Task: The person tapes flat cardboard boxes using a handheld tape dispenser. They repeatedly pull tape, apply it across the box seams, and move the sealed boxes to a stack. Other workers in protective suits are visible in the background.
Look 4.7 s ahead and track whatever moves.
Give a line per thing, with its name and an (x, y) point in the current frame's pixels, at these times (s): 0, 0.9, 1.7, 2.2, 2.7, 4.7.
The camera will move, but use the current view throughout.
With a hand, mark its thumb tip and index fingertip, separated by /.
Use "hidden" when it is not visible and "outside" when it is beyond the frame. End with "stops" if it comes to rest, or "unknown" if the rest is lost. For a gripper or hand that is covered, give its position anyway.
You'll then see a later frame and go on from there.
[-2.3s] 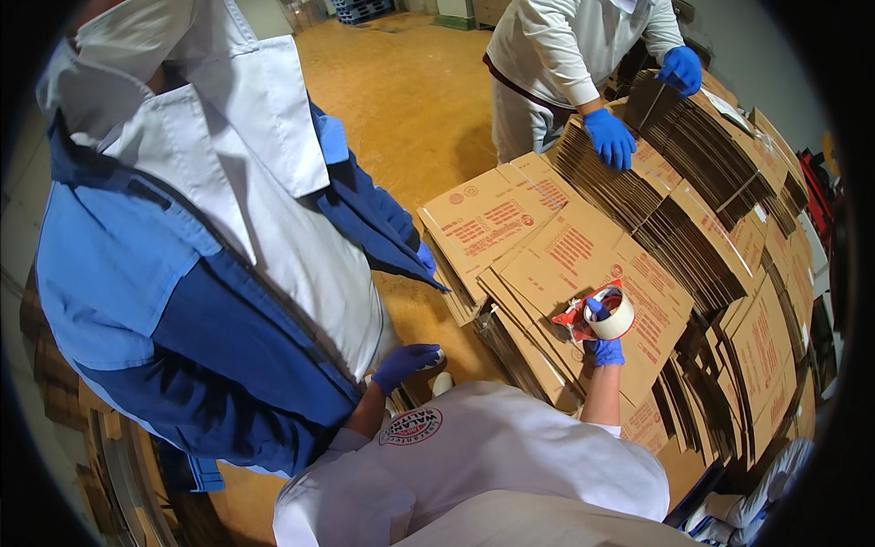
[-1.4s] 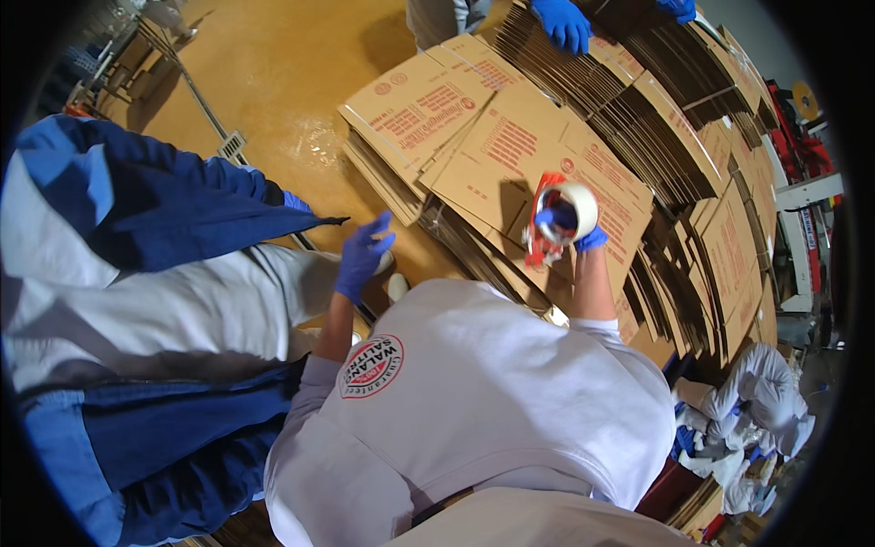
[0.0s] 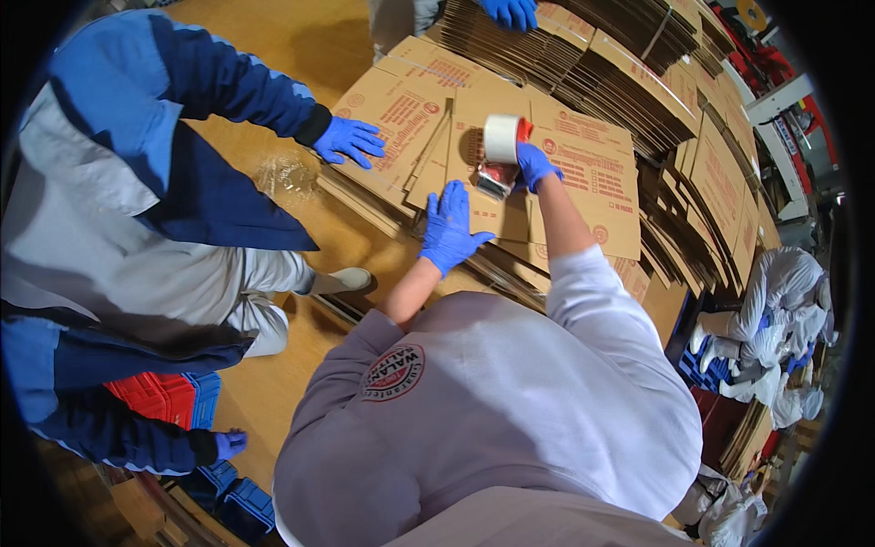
red handheld tape dispenser: (502, 153) (706, 211) (652, 217) (581, 156) (545, 245) (490, 285)
flat cardboard box with red print: (536, 178) (472, 134) (496, 175) (504, 179) (504, 179) (468, 235)
left hand: (487, 233)/(459, 188) (378, 56)/(343, 47) (494, 219)/(489, 164) (528, 257)/(515, 198) (514, 253)/(509, 201) (400, 232)/(411, 218)
right hand: (495, 142)/(489, 151) (707, 195)/(680, 166) (636, 203)/(652, 188) (585, 135)/(585, 125) (547, 221)/(554, 209) (469, 296)/(462, 279)

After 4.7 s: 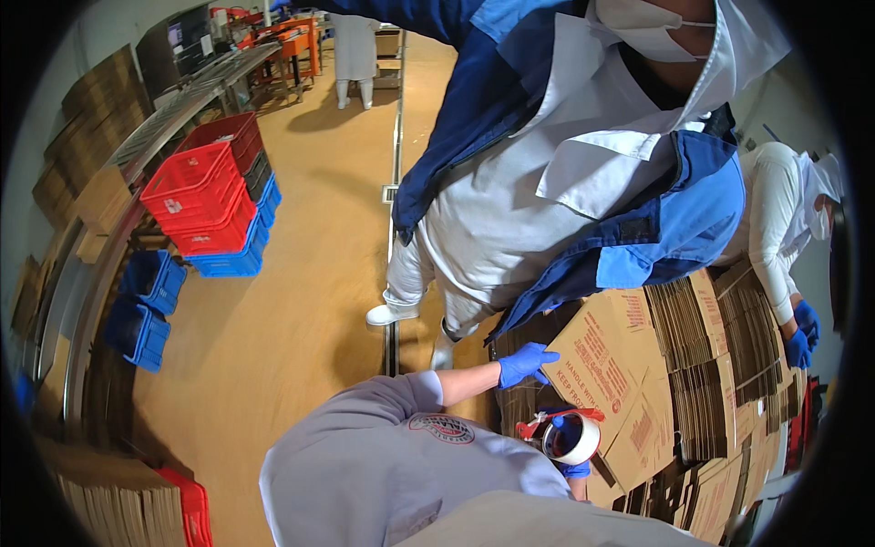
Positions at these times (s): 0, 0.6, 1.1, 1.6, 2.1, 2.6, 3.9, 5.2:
red handheld tape dispenser: (563, 433) (631, 495) outside (688, 542) (696, 481) (631, 377) (663, 422) (623, 402)
flat cardboard box with red print: (615, 383) (677, 415) (701, 507) (716, 498) (722, 481) stops
flat cardboard box with red print: hidden hidden (629, 411) (629, 411) (615, 399) (623, 408) (621, 396) (621, 396)
left hand: (561, 355)/(566, 357) (618, 385)/(621, 393) (580, 356)/(582, 368) (537, 359)/(538, 360) (565, 369)/(576, 337) (566, 408)/(585, 378) (557, 394)/(582, 382) (512, 255)/(515, 241)
right hand: (548, 427)/(550, 416) (635, 478)/(649, 468) outside/(668, 546) (689, 540)/(701, 535) (695, 469)/(706, 465) (652, 368)/(653, 364) (669, 409)/(667, 404) (632, 391)/(630, 389)

